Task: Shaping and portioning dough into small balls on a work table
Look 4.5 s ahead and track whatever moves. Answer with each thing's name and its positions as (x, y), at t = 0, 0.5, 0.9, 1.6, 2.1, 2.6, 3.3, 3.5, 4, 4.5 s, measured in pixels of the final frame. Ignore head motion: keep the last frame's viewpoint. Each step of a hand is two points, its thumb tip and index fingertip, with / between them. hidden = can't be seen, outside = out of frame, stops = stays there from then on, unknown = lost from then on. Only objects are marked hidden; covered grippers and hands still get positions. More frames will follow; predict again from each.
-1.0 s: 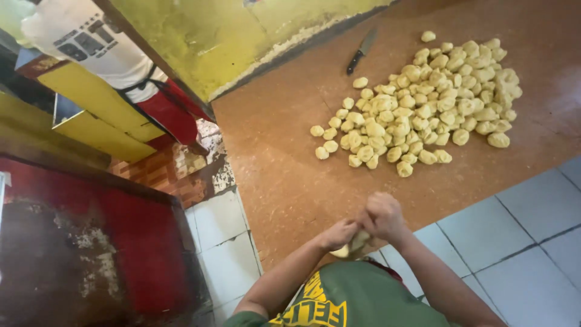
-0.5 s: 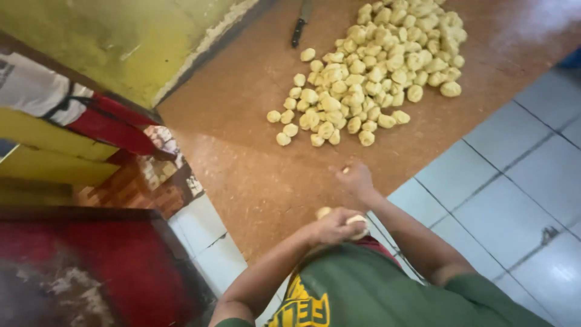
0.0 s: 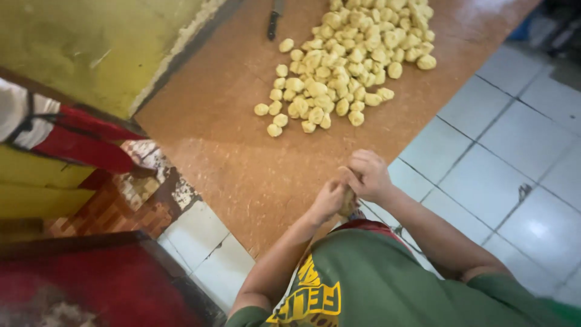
long piece of yellow dough: (348, 200) (371, 205) (348, 209) (342, 211) (343, 206) (340, 218) (322, 203) (328, 212) (314, 218) (341, 241)
small dough ball: hidden hidden hidden hidden hidden hidden (314, 166) (329, 155) hidden hidden
left hand: (347, 183)/(352, 185) (370, 208)/(379, 196) (350, 182)/(358, 185) (347, 202)/(343, 186) (346, 181)/(351, 197) (352, 199)/(348, 185) (329, 201)/(329, 201) (333, 213)/(333, 216) (321, 204)/(327, 214) (327, 214)/(333, 218)
right hand: (339, 175)/(349, 177) (355, 153)/(362, 140) (341, 182)/(345, 180) (346, 198)/(341, 182) (334, 167)/(341, 182) (344, 193)/(350, 200) (303, 165)/(311, 168) (313, 157)/(317, 152) (308, 199)/(316, 203) (300, 189)/(305, 190)

